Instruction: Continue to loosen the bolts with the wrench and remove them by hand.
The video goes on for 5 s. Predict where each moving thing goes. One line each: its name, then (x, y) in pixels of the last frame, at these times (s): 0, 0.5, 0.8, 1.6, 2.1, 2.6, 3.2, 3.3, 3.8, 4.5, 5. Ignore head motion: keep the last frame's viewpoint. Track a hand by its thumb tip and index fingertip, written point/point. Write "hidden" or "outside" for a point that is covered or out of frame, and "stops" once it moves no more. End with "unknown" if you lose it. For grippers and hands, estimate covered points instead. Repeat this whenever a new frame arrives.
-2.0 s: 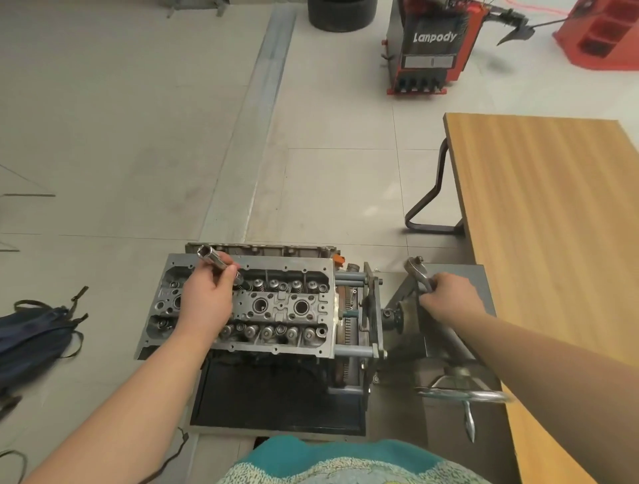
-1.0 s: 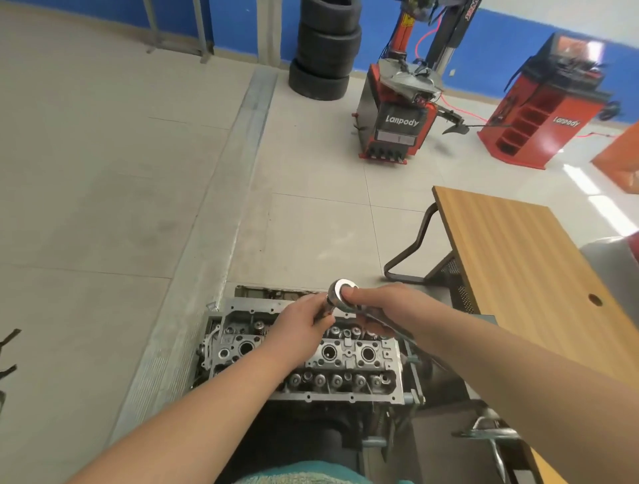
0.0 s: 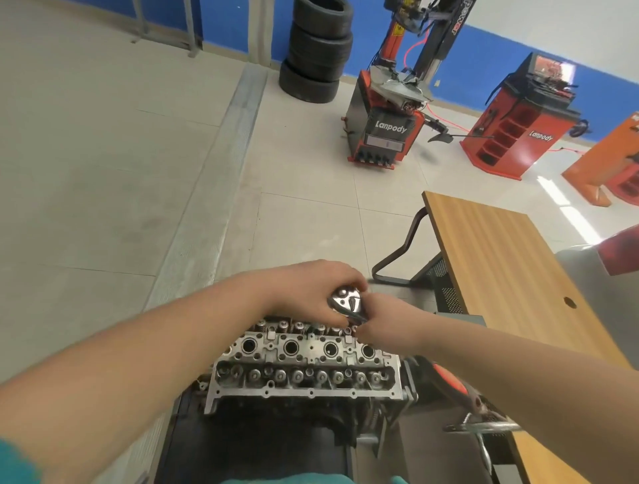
ratchet wrench with black and red handle: (404, 344) (407, 333) (407, 343) (411, 337) (410, 333) (412, 331) (417, 340) (416, 340) (415, 336) (415, 333) (416, 323)
left hand: (349, 321)/(367, 295) (355, 312)/(356, 296) (379, 317)/(355, 308) (373, 314)/(351, 306) (369, 312)/(350, 306) (378, 310)/(354, 305) (394, 320)/(365, 307) (393, 322)/(363, 307) (403, 325)/(364, 312) (403, 322)/(365, 307) (408, 317)/(368, 306)
right hand: (362, 332)/(358, 327) (372, 308)/(383, 334) (370, 312)/(385, 335) (370, 315)/(385, 334) (371, 316)/(387, 333) (370, 314)/(387, 328) (427, 362)/(415, 342) (415, 356)/(413, 338) (420, 343)/(417, 336) (422, 345)/(415, 330) (425, 332)/(411, 317)

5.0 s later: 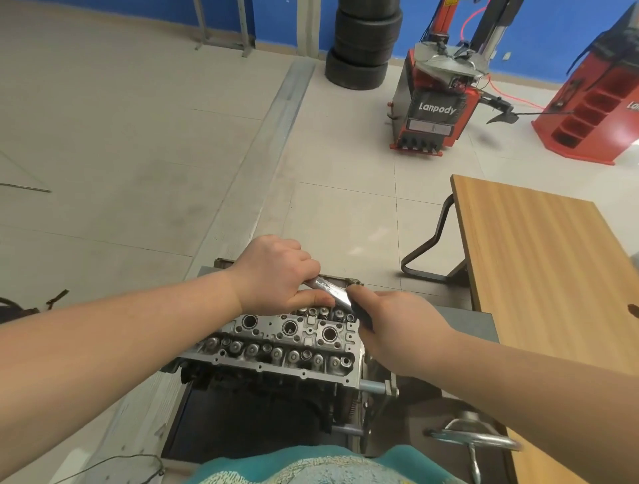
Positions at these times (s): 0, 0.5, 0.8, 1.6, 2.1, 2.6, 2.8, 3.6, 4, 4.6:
ratchet wrench with black and red handle: (349, 302) (357, 291) (357, 280) (346, 236) (272, 198) (181, 228) (243, 209) (285, 273) (272, 224) (350, 243)
chrome extension bar with bit socket: hidden hidden hidden hidden (269, 287) (258, 282) (264, 290) (257, 276) (254, 280) (269, 277)
left hand: (333, 293)/(301, 281) (341, 285)/(303, 278) (345, 280)/(307, 273) (336, 240)/(303, 251) (283, 232)/(283, 242) (272, 256)/(266, 269) (279, 299)/(288, 274) (277, 279)/(284, 265) (271, 284)/(276, 272) (286, 274)/(286, 269)
right hand: (360, 313)/(347, 296) (366, 300)/(355, 290) (369, 286)/(356, 279) (361, 232)/(356, 232) (286, 187)/(265, 161) (184, 239)/(172, 214) (260, 196)/(262, 147) (261, 248)/(285, 281) (252, 254)/(279, 262) (302, 203)/(310, 231)

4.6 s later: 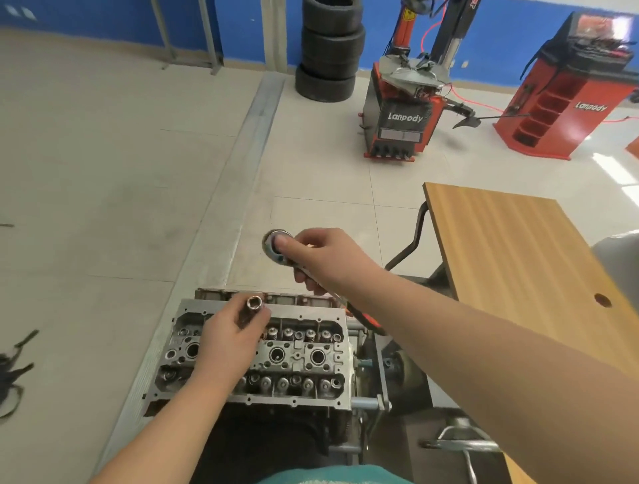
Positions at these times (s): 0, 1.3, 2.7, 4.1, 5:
ratchet wrench with black and red handle: (324, 282) (467, 359) (399, 365) stops
chrome extension bar with bit socket: (251, 309) (267, 317) (254, 306) (255, 301) (257, 301)
left hand: (268, 304)/(268, 299) (253, 294)/(270, 302) (260, 318)/(268, 309) (256, 320)/(258, 312) (260, 328)/(265, 307)
right hand: (277, 237)/(287, 262) (438, 349)/(455, 332) (260, 304)/(248, 300) (229, 301)/(238, 287) (252, 297)/(253, 292)

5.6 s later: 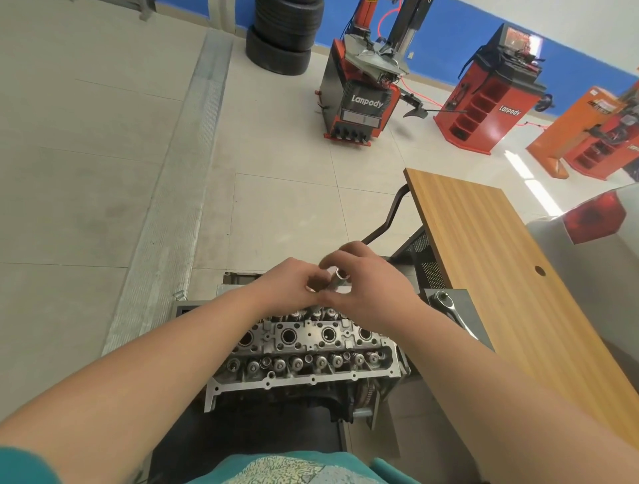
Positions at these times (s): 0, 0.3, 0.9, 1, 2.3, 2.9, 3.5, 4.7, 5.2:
left hand: (329, 300)/(327, 298) (326, 296)/(335, 297) (336, 309)/(340, 287) (325, 300)/(339, 295) (332, 305)/(334, 293) (325, 304)/(336, 296) (328, 305)/(328, 298) (304, 315)/(301, 320) (283, 286)/(291, 286)
right hand: (322, 286)/(323, 275) (330, 289)/(325, 282) (332, 275)/(338, 277) (345, 289)/(332, 288) (318, 280)/(326, 275) (344, 281)/(329, 282) (317, 282)/(320, 266) (366, 264)/(357, 246) (356, 270)/(350, 251)

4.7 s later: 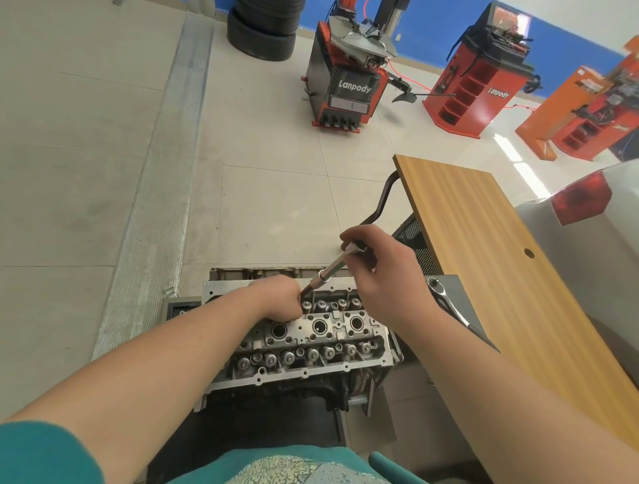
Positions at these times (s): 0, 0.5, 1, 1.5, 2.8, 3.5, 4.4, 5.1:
ratchet wrench with black and red handle: (462, 319) (462, 319) (462, 319) (462, 319) (474, 309) (477, 308) (361, 313) (304, 349)
chrome extension bar with bit socket: (330, 269) (328, 273) (270, 285) (256, 296) (282, 295) (281, 290) (268, 290) (270, 290)
left hand: (294, 308)/(291, 313) (271, 280)/(280, 280) (242, 286)/(255, 285) (239, 299)/(253, 271) (263, 273)/(285, 271) (287, 272)/(289, 274) (282, 281)/(289, 267) (281, 288)/(295, 278)
right hand: (353, 255)/(343, 237) (342, 261)/(336, 243) (284, 275)/(271, 262) (260, 285)/(248, 273) (442, 309)/(443, 291) (425, 296)/(423, 294) (276, 264)/(296, 293) (275, 265)/(286, 305)

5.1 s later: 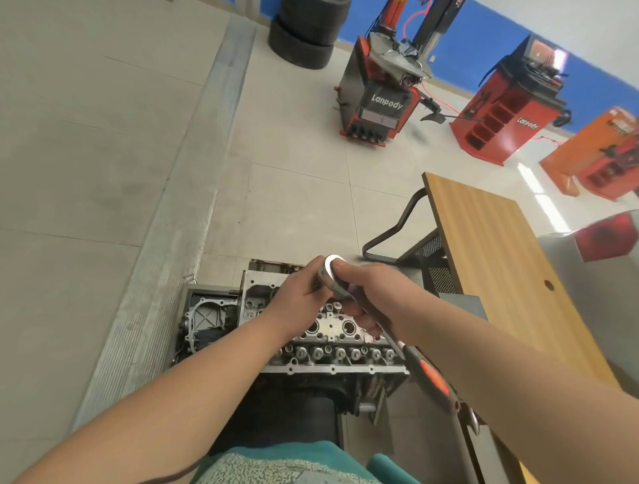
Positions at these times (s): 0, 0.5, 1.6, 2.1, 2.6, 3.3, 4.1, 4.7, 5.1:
ratchet wrench with black and red handle: (387, 334) (388, 284) (377, 341) (390, 349) (429, 361) (436, 342) (429, 329) (430, 316) (425, 306)
left hand: (331, 284)/(342, 276) (331, 279)/(343, 261) (333, 294)/(359, 245) (360, 319)/(353, 285) (370, 332)/(355, 297) (381, 322)/(350, 296) (388, 316)/(353, 294) (396, 310)/(355, 289) (394, 301)/(354, 285)
right hand: (331, 261)/(338, 300) (321, 262)/(343, 282) (331, 262)/(326, 299) (354, 302)/(343, 326) (381, 386)/(397, 386) (389, 382)/(409, 376) (407, 380)/(436, 365) (418, 368)/(447, 352) (424, 354)/(444, 338)

